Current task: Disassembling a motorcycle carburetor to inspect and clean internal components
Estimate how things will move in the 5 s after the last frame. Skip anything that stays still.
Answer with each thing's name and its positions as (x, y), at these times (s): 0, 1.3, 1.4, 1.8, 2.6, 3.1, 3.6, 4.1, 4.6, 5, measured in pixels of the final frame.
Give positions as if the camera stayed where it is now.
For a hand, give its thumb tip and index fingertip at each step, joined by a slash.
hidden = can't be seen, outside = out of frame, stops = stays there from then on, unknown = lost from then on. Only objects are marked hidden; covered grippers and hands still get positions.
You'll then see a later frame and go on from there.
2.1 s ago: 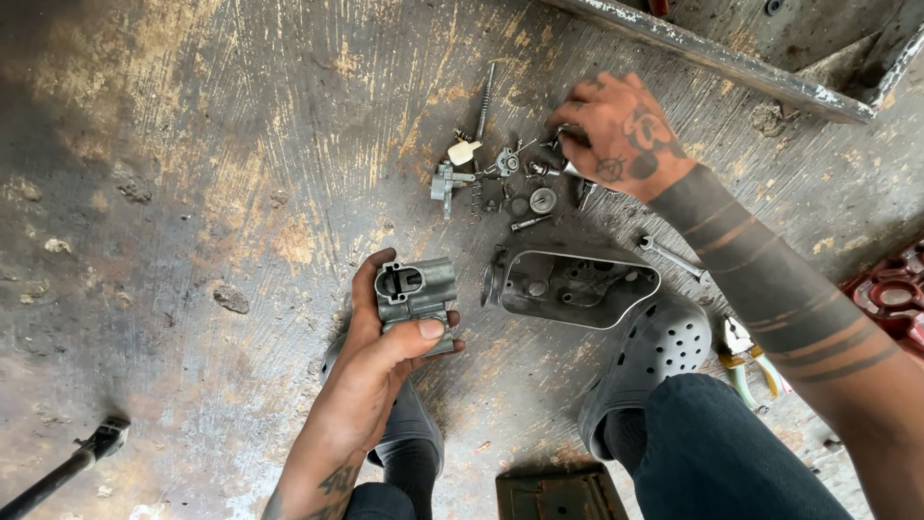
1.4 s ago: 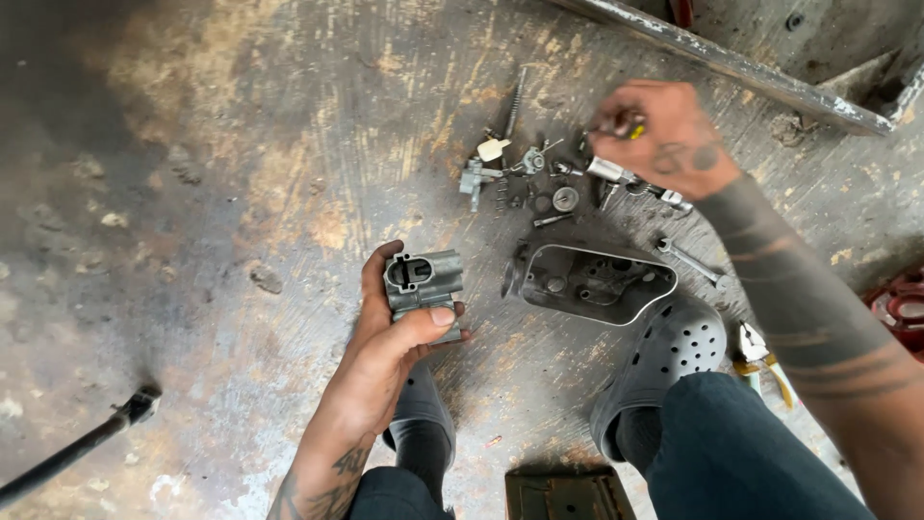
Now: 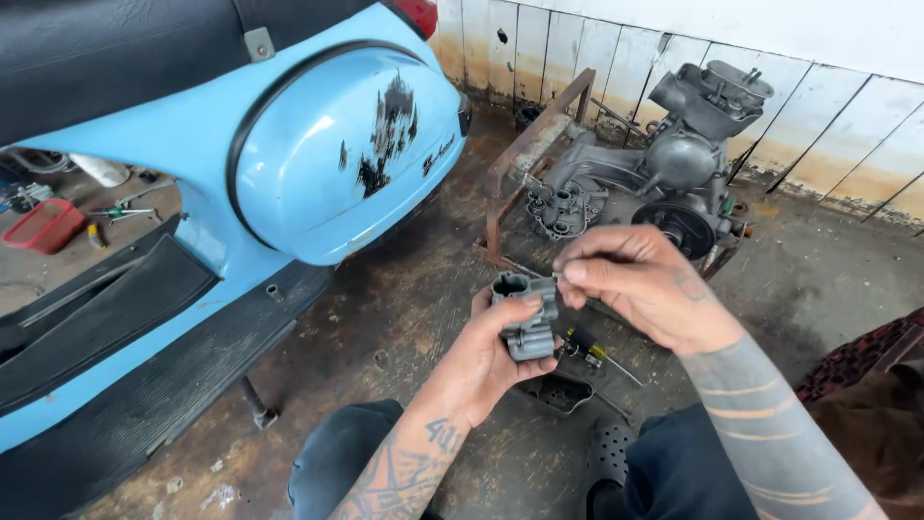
gray metal carburetor body: (525, 313) (518, 314) (518, 316) (519, 320) (515, 322) (456, 356) (410, 396) (455, 353) (504, 333) (527, 309)
yellow and black screwdriver: (596, 354) (596, 354) (596, 354) (596, 354) (596, 354) (596, 354) (596, 354) (642, 320) (730, 125) (609, 139)
small metal screw: (556, 276) (525, 302) (525, 303) (528, 305) (526, 310) hidden hidden hidden (505, 314) (534, 289)
left hand: (527, 304)/(519, 283) (510, 296)/(515, 288) (510, 298)/(514, 290) (516, 296)/(506, 293) (505, 297)/(517, 302) (451, 348)/(453, 338) (406, 399)/(392, 369) (454, 348)/(456, 340) (487, 304)/(523, 311) (512, 281)/(533, 291)
right hand: (574, 274)/(558, 270) (538, 309)/(529, 295) (536, 311)/(526, 296) (537, 309)/(528, 300) (547, 303)/(532, 266) (738, 247)/(728, 226) (615, 374)/(616, 357) (652, 328)/(648, 329) (680, 180)/(657, 163) (569, 203)/(554, 184)

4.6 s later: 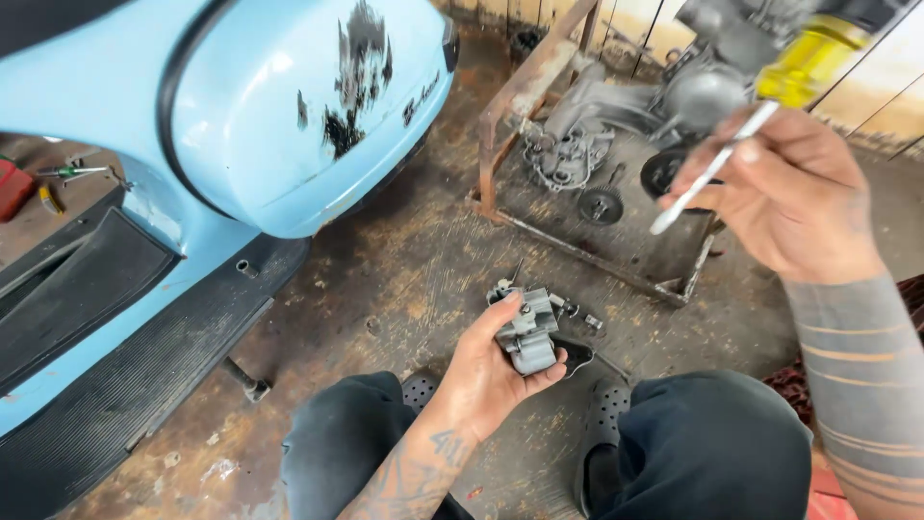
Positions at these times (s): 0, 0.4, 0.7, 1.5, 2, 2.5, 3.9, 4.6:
gray metal carburetor body: (527, 331) (554, 306) (563, 303) (565, 307) (555, 303) (550, 300) (564, 305) (568, 310)
yellow and black screwdriver: (788, 82) (641, 94) (660, 126) (590, 166) (580, 173) (580, 171) (560, 168) (580, 157)
small metal screw: (527, 309) (562, 283) (569, 278) hidden hidden hidden hidden hidden
left hand: (508, 301)/(546, 304) (538, 277)/(558, 283) (548, 268)/(568, 277) (551, 270)/(579, 277) (551, 265)/(545, 282) (551, 263)/(528, 279) (561, 268)/(540, 281) (569, 270)/(545, 283)
right hand: (745, 157)/(718, 136) (613, 190)/(592, 166) (620, 215)/(608, 186) (577, 233)/(566, 202) (569, 228)/(557, 206) (565, 221)/(554, 205) (549, 240)/(547, 197) (574, 219)/(549, 162)

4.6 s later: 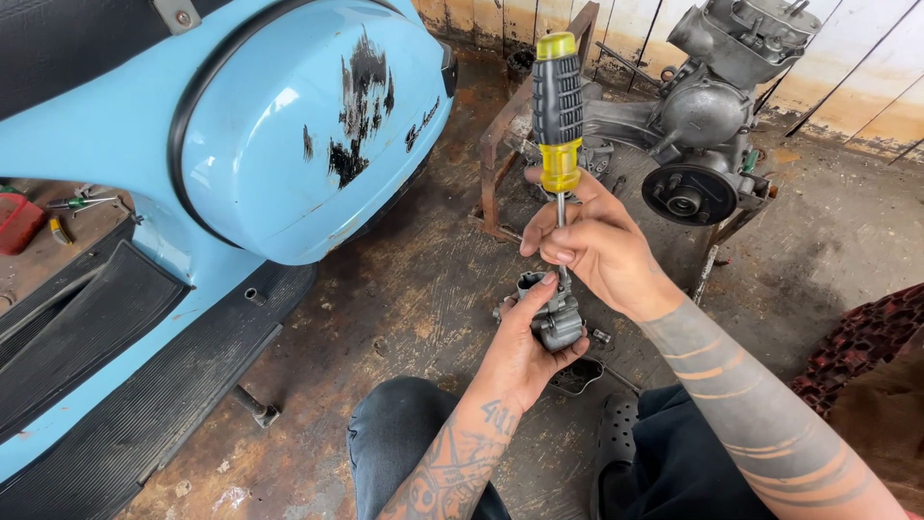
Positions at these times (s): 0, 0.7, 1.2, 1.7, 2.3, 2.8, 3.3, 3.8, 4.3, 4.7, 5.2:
gray metal carburetor body: (553, 312) (556, 314) (557, 316) (557, 319) (562, 324) (565, 327) (565, 327) (568, 330) stops
yellow and black screwdriver: (560, 168) (588, 195) (586, 205) (593, 208) (579, 224) (604, 215) (594, 229) (595, 230) (609, 237) (607, 242) (616, 242)
left hand: (553, 274)/(531, 288) (559, 277)/(531, 291) (560, 279)/(534, 291) (564, 283)/(534, 293) (562, 292)/(550, 301) (564, 294)/(553, 305) (565, 298)/(556, 304) (571, 304)/(553, 305) (571, 306)/(562, 310) (576, 312)/(551, 307) (584, 313)/(548, 308)
right hand: (556, 225)/(532, 173) (612, 203)/(570, 177) (610, 215)/(566, 184) (581, 234)/(584, 165) (589, 221)/(591, 151) (571, 221)/(594, 132) (619, 194)/(586, 137) (629, 175)/(586, 127) (612, 190)/(634, 101) (601, 198)/(637, 128) (629, 179)/(651, 122)

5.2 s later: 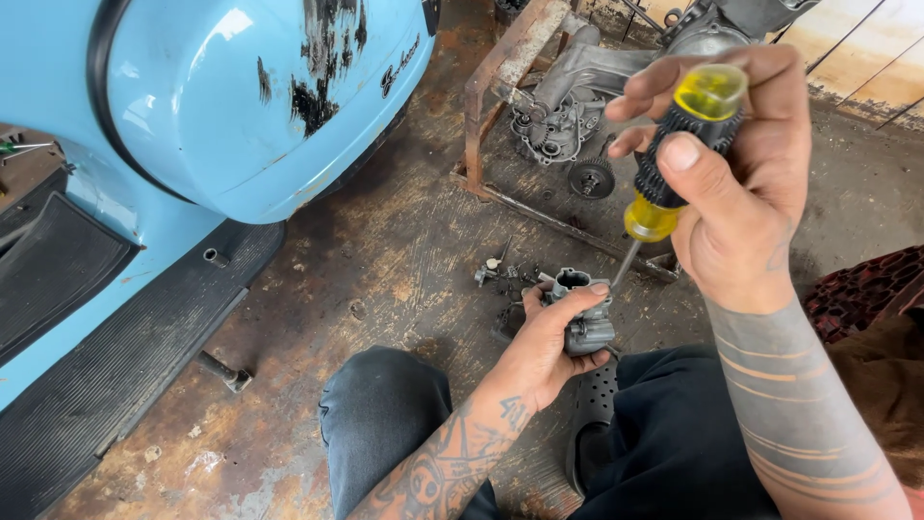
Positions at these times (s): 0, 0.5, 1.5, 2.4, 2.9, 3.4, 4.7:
right hand: (675, 144)/(706, 72) (696, 135)/(726, 70) (729, 118)/(758, 72) (709, 131)/(724, 79) (692, 135)/(720, 91) (680, 127)/(729, 85) (727, 107)/(759, 66)

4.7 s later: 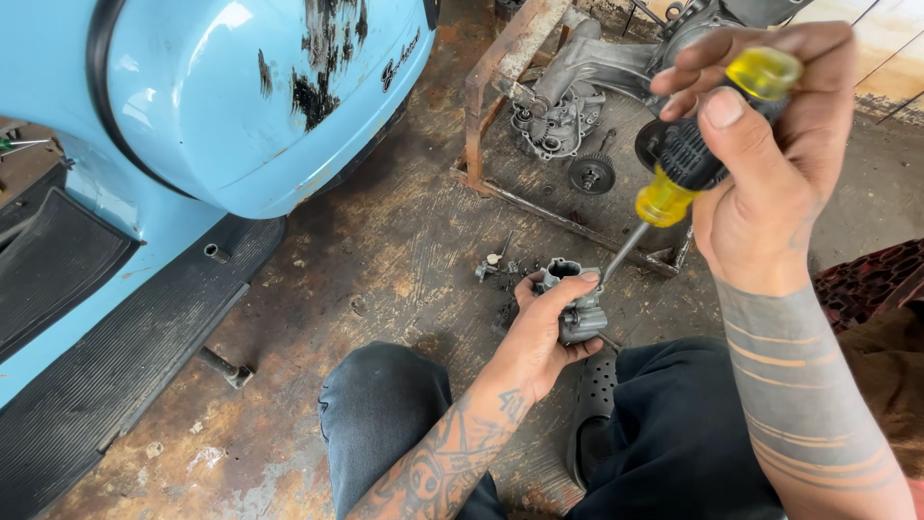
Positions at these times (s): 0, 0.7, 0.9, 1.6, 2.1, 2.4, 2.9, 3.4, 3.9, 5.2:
yellow and black screwdriver: (664, 199) (673, 205) (656, 204) (658, 208) (665, 207) (659, 207) (651, 215) (693, 224) (697, 203) (706, 252)
left hand: (586, 278)/(548, 272) (587, 279)/(548, 271) (588, 279)/(544, 273) (589, 281)/(548, 272) (586, 280)/(551, 273) (590, 281)/(552, 274) (590, 285)/(555, 273) (584, 279)/(557, 268) (554, 265)/(573, 265) (530, 283)/(560, 286)
right hand: (725, 96)/(757, 55) (774, 103)/(775, 28) (736, 108)/(747, 59) (703, 112)/(745, 72) (791, 98)/(741, 62) (811, 77)/(712, 61) (702, 103)/(725, 71) (788, 132)/(780, 90) (858, 80)/(803, 84) (892, 135)/(845, 124)

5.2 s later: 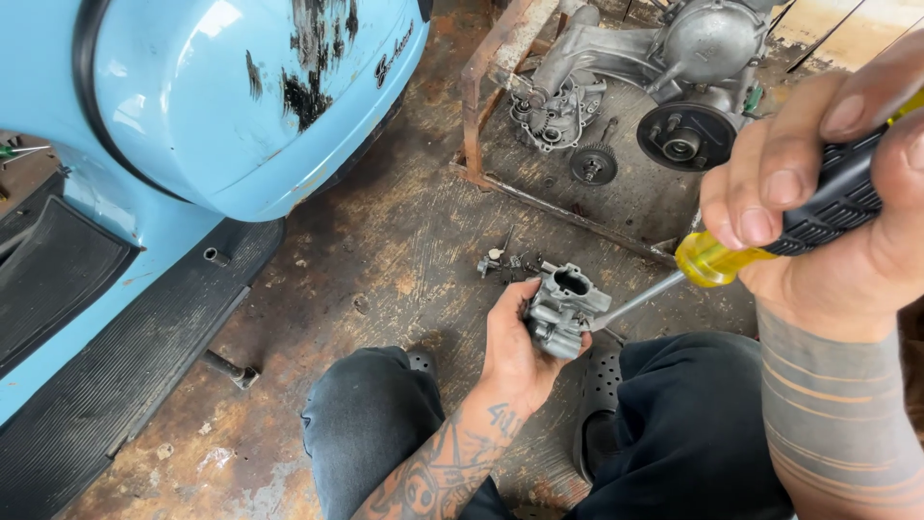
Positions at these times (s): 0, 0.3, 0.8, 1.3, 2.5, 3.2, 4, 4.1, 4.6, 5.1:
gray metal carburetor body: (564, 311) (556, 308) (559, 312) (551, 309) (534, 300) (529, 299) (526, 298) (526, 299) (533, 305) (533, 305)
yellow and black screwdriver: (712, 259) (699, 261) (691, 262) (683, 256) (679, 238) (660, 242) (650, 230) (653, 234) (672, 242) (669, 246)
left hand: (528, 283)/(558, 285) (515, 280)/(552, 279) (522, 275)/(564, 280) (518, 276)/(550, 280) (497, 270)/(526, 268) (495, 270)/(519, 270) (493, 270)/(519, 267) (494, 270)/(521, 267) (502, 273)/(531, 276) (499, 273)/(525, 273)
right hand: (911, 140)/(860, 126) (903, 168)/(852, 144) (890, 188)/(844, 158) (887, 163)/(784, 160) (898, 109)/(799, 159) (837, 121)/(767, 196) (842, 94)/(741, 143) (842, 112)/(752, 117) (876, 120)/(812, 191) (853, 127)/(798, 193)

